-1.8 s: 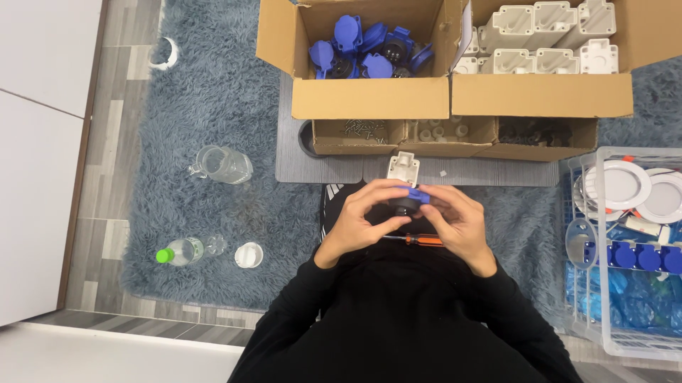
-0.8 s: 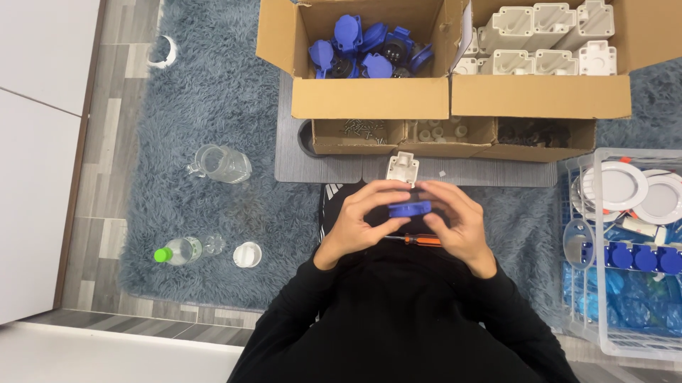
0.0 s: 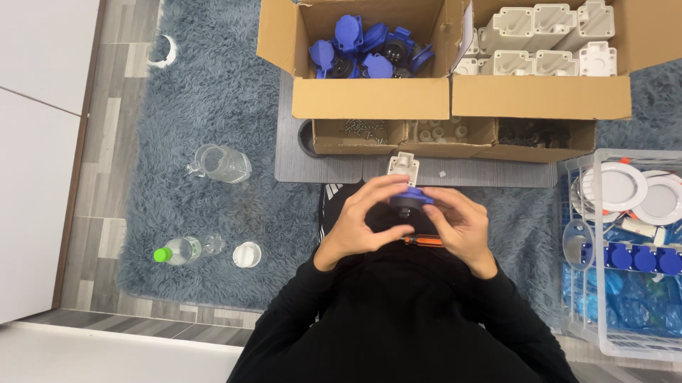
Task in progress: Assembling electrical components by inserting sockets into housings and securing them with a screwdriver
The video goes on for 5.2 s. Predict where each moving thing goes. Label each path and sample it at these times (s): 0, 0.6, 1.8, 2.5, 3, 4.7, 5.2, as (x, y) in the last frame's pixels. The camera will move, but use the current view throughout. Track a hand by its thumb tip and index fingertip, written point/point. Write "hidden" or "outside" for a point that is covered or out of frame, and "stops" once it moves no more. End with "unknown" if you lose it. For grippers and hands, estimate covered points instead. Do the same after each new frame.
blue socket with flip lid: (409, 201) (387, 163) hidden hidden hidden (323, 40) (323, 40)
white plastic housing: (403, 168) (403, 168) (403, 168) (405, 174) (411, 187) (484, 25) (479, 28)
left hand: (414, 229)/(409, 187) (390, 181)/(397, 166) (404, 196)/(380, 162) (421, 194)/(392, 164) (413, 207)/(404, 185) (412, 192)/(411, 178) (414, 193)/(412, 181)
right hand: (429, 205)/(428, 190) (416, 214)/(408, 202) (422, 192)/(444, 170) (444, 190)/(440, 190) (438, 187)/(439, 174) (476, 31)/outside (536, 45)/(577, 66)

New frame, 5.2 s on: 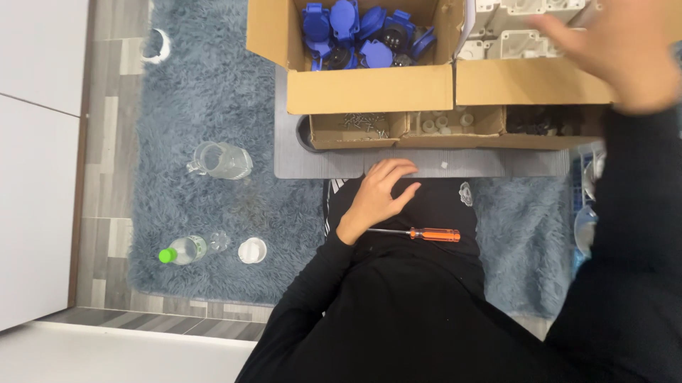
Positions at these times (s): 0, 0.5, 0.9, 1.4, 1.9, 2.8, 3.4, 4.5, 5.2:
assembled white housing with blue socket: (606, 242) (606, 242) (606, 242) (648, 249) (675, 218) (401, 170) stops
left hand: (418, 186)/(416, 173) (429, 186)/(429, 176) (435, 184)/(435, 177) (427, 191)/(424, 181) (421, 188)/(419, 178) (393, 173)/(400, 160) (399, 171)/(400, 159) (405, 169)/(394, 169) (402, 170)/(405, 166)
right hand: (550, 20)/(595, 42) outside (641, 255)/(655, 266) (610, 242)/(635, 238) outside (414, 176)/(417, 160) stops

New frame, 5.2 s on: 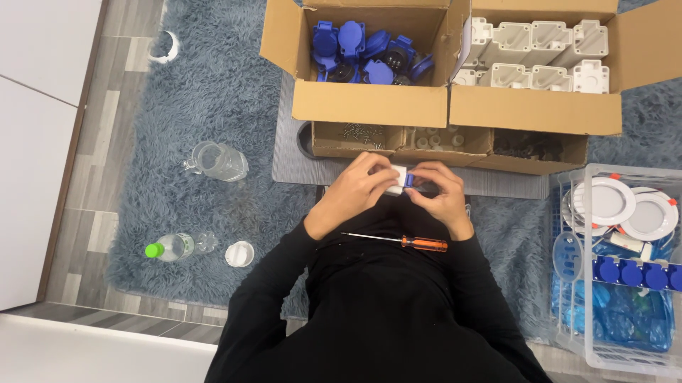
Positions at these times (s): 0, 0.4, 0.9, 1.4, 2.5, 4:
orange-handled screwdriver: (406, 242) (406, 242) (406, 242) (406, 242) (406, 242) (486, 207)
left hand: (393, 180)/(396, 177) (385, 183)/(401, 179) (398, 179)/(396, 170) (427, 160)/(427, 149) (408, 191)/(408, 173) (406, 193)/(405, 170)
right hand: (404, 188)/(411, 173) (404, 188)/(411, 173) (404, 188)/(411, 172) (404, 187)/(411, 174) (421, 229)/(422, 212) (516, 213)/(515, 206)

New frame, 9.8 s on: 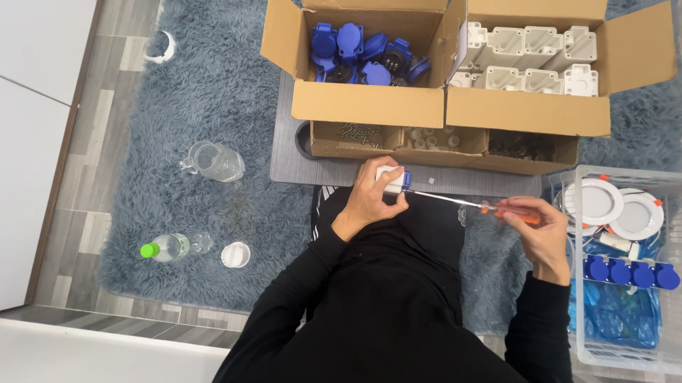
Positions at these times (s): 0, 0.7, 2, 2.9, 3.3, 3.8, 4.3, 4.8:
assembled white housing with blue socket: (393, 179) (392, 179) (394, 179) (394, 179) (394, 179) (394, 179) (400, 178) (409, 187)
orange-handled screwdriver: (486, 207) (490, 206) (499, 211) (492, 210) (494, 210) (501, 197) (510, 205) (508, 215)
left hand: (403, 192)/(400, 170) (406, 191)/(401, 170) (375, 215)/(372, 200) (344, 168)/(347, 152) (340, 152)/(338, 135) (348, 175)/(341, 160) (406, 205)/(396, 171) (409, 201)/(418, 182)
right hand: (503, 215)/(508, 203) (508, 216)/(511, 209) (521, 220)/(524, 213) (513, 218)/(515, 211) (515, 217)/(518, 210) (522, 213)/(526, 204) (540, 214)/(549, 210) (540, 219)/(541, 215)

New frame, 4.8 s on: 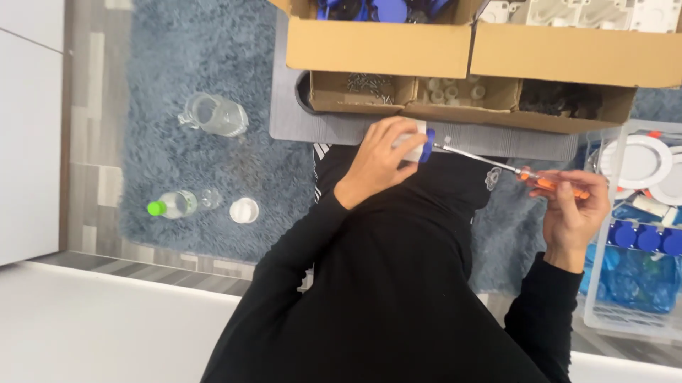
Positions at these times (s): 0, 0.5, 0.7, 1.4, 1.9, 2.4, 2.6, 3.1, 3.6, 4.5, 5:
orange-handled screwdriver: (525, 174) (517, 177) (513, 177) stops
left hand: (413, 158)/(424, 137) (426, 162)/(429, 140) (429, 157)/(429, 143) stops
right hand: (562, 181)/(564, 176) (554, 181)/(556, 177) (551, 181)/(551, 177) (549, 176)/(549, 175) (549, 174)/(548, 174) (548, 173)/(542, 179) (547, 175)/(541, 181) (546, 179)/(541, 180) (548, 177)/(543, 177) (538, 190)/(542, 181) (543, 184)/(538, 177)

